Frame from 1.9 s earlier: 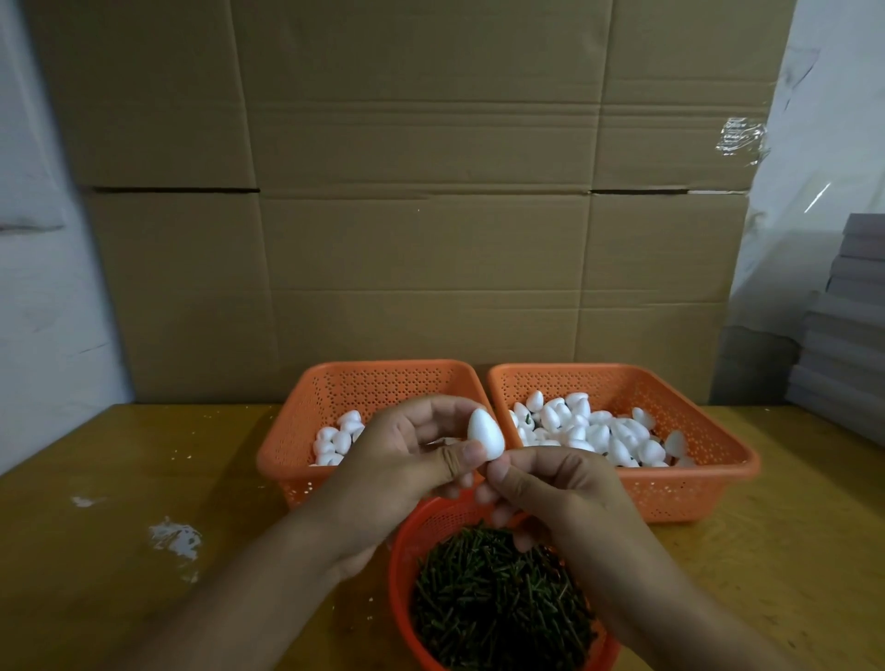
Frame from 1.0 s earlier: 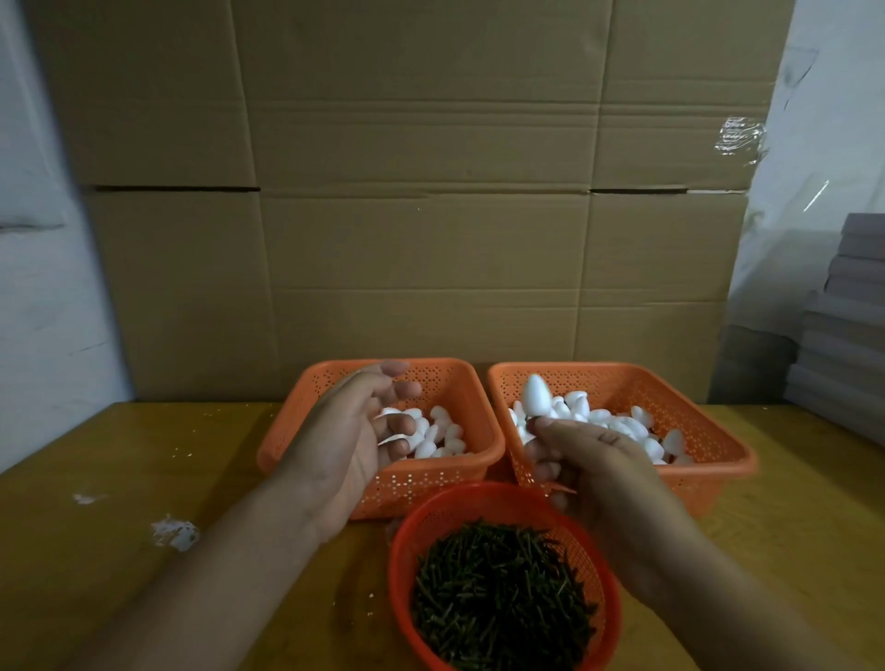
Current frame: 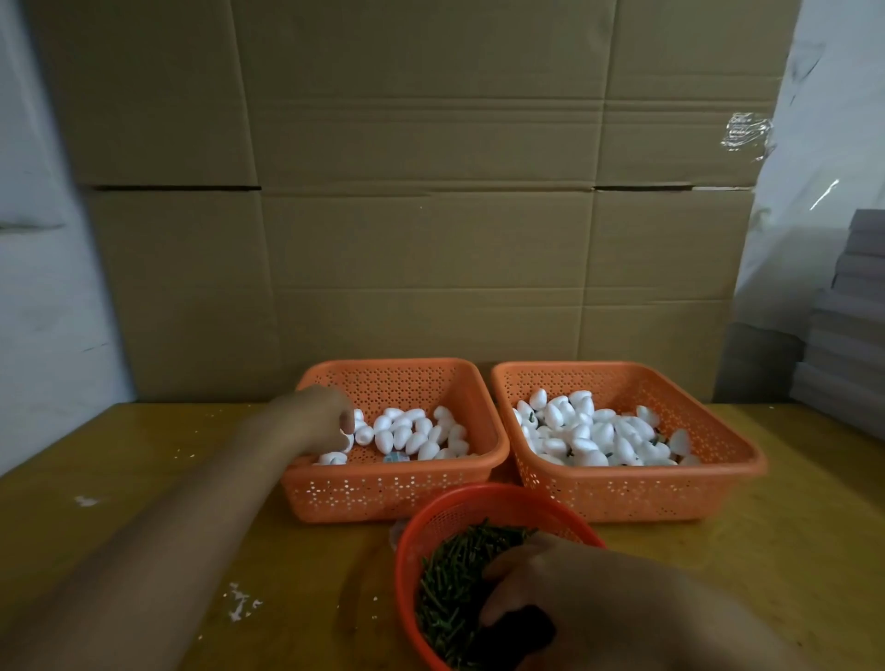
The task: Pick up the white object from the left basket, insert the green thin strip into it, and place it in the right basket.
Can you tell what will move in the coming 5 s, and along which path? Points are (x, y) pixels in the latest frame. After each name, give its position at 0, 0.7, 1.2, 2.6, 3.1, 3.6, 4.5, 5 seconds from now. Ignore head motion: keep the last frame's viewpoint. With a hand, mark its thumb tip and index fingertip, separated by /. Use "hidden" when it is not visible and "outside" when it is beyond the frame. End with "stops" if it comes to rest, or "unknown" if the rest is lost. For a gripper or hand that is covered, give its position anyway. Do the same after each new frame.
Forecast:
white foam bud: hidden hidden (433, 390) (459, 398) (459, 402) (459, 407) (483, 432) (496, 447)
thin green stem: hidden hidden hidden hidden hidden (507, 473) (515, 439) (513, 446)
left hand: (341, 441)/(351, 434) (357, 461)/(367, 458) (438, 411)/(451, 381) (461, 380)/(475, 388) (467, 408)/(471, 387) (476, 404)/(472, 395) (504, 459)/(501, 414) (517, 480)/(516, 433)

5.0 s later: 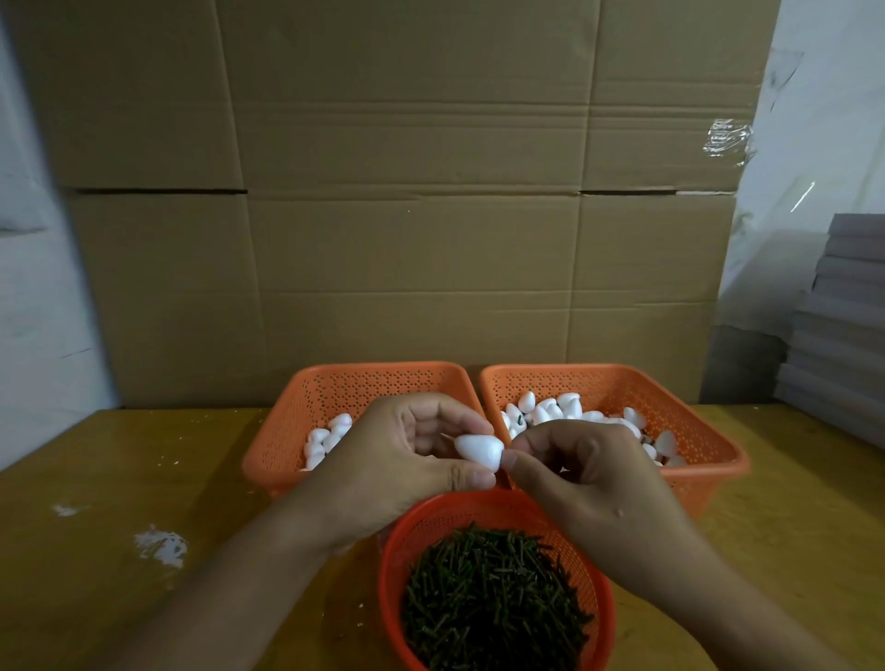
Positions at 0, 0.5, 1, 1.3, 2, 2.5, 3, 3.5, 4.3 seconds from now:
white foam bud: (480, 451) (471, 446) (471, 449) (481, 436) (480, 434) (494, 420) (489, 430) (503, 414) (639, 394)
left hand: (500, 484)/(499, 437) (494, 472)/(492, 426) (490, 481)/(490, 432) (490, 474)/(488, 404) (485, 449)/(496, 420) (482, 442)/(483, 393) (485, 444)/(494, 415) (406, 367)/(424, 362) (352, 378)/(366, 364)
right hand: (500, 451)/(503, 480) (504, 456)/(497, 469) (496, 456)/(493, 477) (489, 462)/(490, 482) (475, 475)/(457, 482) (482, 465)/(473, 465) (466, 487)/(473, 479) (497, 447)/(477, 463) (626, 413)/(617, 413)

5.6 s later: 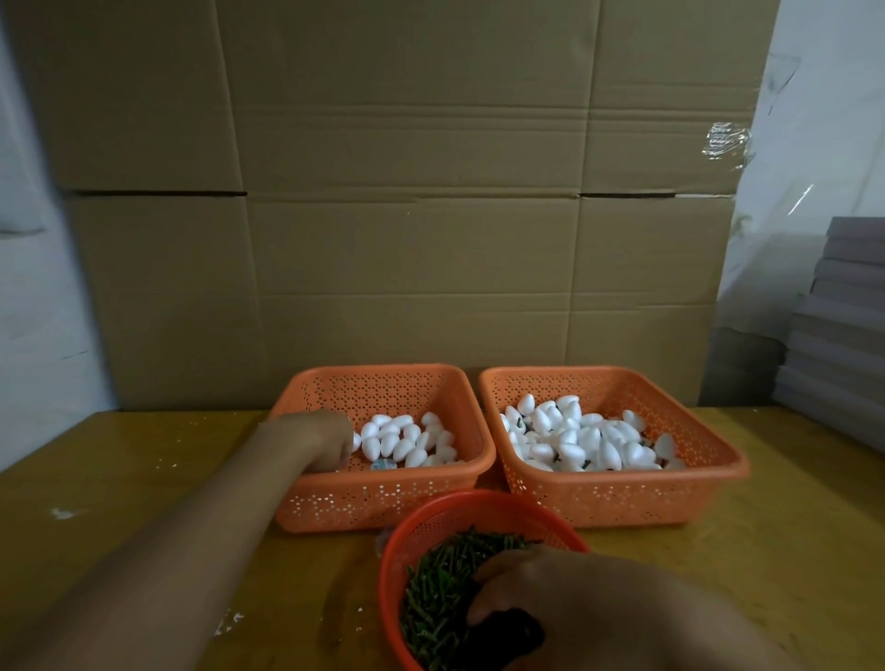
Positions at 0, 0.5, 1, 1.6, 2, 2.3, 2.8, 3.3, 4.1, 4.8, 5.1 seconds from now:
white foam bud: hidden (398, 389) (443, 390) (448, 395) (460, 408) (462, 411) (469, 423) (474, 429) (485, 436) (482, 438) (496, 433)
left hand: (334, 459)/(345, 458) (406, 398)/(417, 365) (457, 416)/(461, 361) (434, 365)/(461, 406) (459, 393)/(473, 398) (462, 406)/(466, 390) (484, 445)/(476, 401) (495, 455)/(489, 412) (509, 466)/(498, 422) (502, 467)/(496, 419) (500, 461)/(490, 399)

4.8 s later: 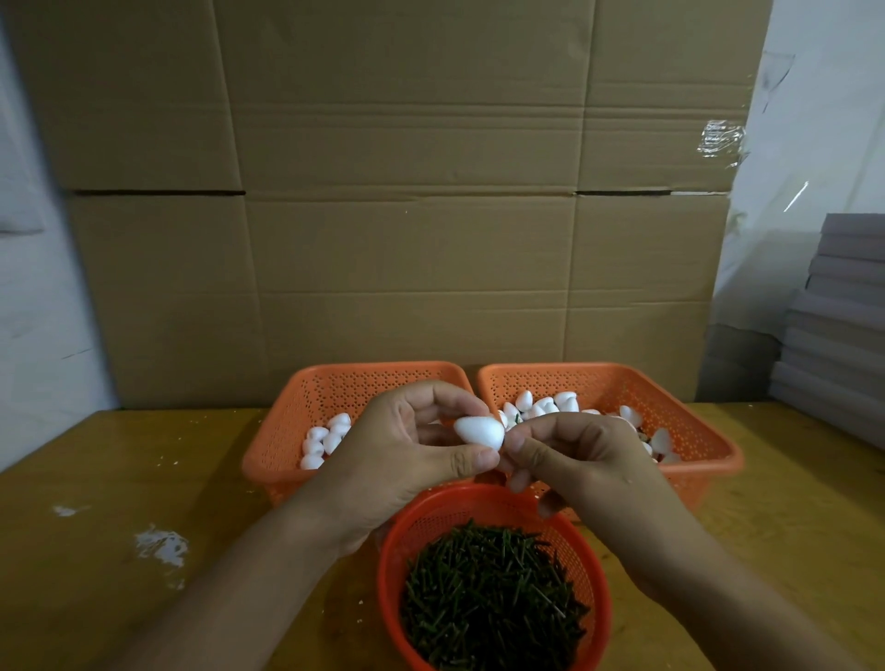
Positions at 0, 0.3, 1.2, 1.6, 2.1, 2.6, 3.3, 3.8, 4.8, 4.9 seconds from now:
white foam bud: (480, 432) (493, 427) (489, 427) (496, 410) (486, 423) (485, 426) (491, 418) (488, 421) hidden hidden
left hand: (500, 460)/(494, 413) (498, 454)/(488, 394) (490, 442)/(510, 423) (488, 430)/(499, 392) (491, 449)/(495, 391) (490, 446)/(496, 398) (474, 428)/(479, 397) (477, 431)/(483, 401) (361, 375)/(375, 349) (361, 374)/(370, 355)
right hand: (506, 438)/(497, 460) (482, 456)/(474, 482) (490, 463)/(474, 491) (494, 449)/(480, 468) (481, 457)/(485, 470) (486, 460)/(484, 474) (491, 452)/(472, 466) (490, 455)/(470, 471) (539, 461)/(526, 462) (496, 517)/(483, 508)

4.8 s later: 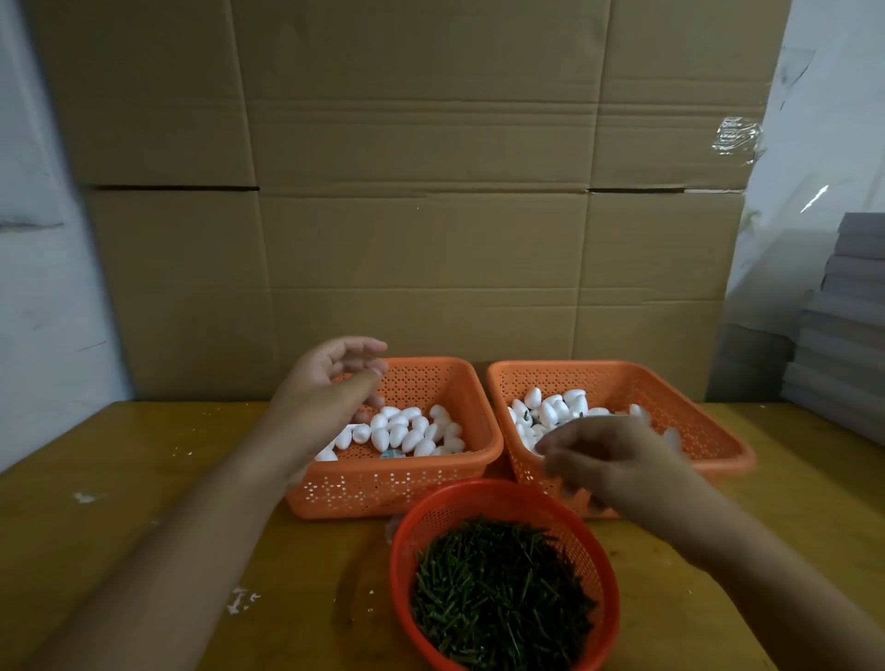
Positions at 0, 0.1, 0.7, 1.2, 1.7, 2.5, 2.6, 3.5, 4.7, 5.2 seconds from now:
white foam bud: hidden hidden hidden hidden (401, 415) (467, 418) (465, 418) (460, 416) (483, 439) (483, 442)
thin green stem: hidden hidden hidden hidden hidden hidden hidden (504, 489) (509, 436) (506, 441)
left hand: (374, 369)/(387, 344) (373, 369)/(382, 350) (372, 431)/(392, 415) unknown
right hand: (550, 457)/(536, 457) (506, 511)/(493, 502) (492, 646)/(460, 631) (492, 639)/(462, 616) outside/(474, 666) (485, 634)/(452, 602) (483, 628)/(454, 603) (507, 481)/(499, 472) (519, 429)/(507, 443) (513, 432)/(505, 453)

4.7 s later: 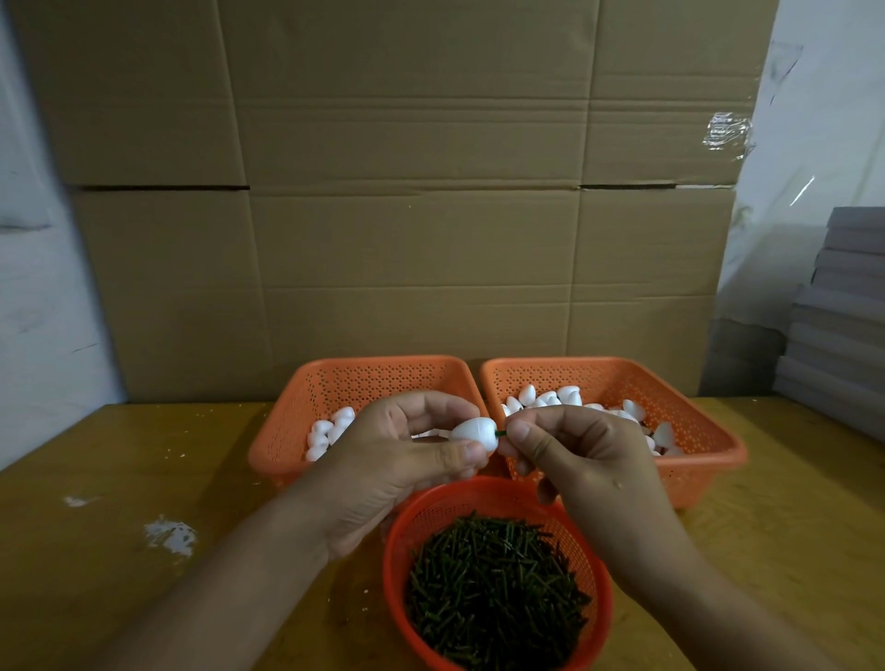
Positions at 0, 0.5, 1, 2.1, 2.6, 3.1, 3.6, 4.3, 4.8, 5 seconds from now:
white foam bud: (474, 436) (475, 439) (467, 421) (481, 430) (489, 416) (483, 429) (484, 431) hidden hidden hidden
left hand: (487, 453)/(490, 417) (487, 460)/(487, 420) (476, 441)/(472, 396) (481, 446)/(495, 418) (488, 435)/(493, 400) (485, 450)/(495, 412) (484, 451)/(501, 410) (409, 397)/(419, 372) (350, 401)/(366, 388) (346, 433)/(357, 420)
right hand: (510, 425)/(499, 440) (505, 429)/(497, 450) (493, 443)/(484, 458) (478, 462)/(469, 486) (483, 452)/(480, 473) (474, 464)/(472, 487) (462, 474)/(468, 493) (612, 401)/(608, 389) (484, 601)/(454, 545) (489, 630)/(449, 570)

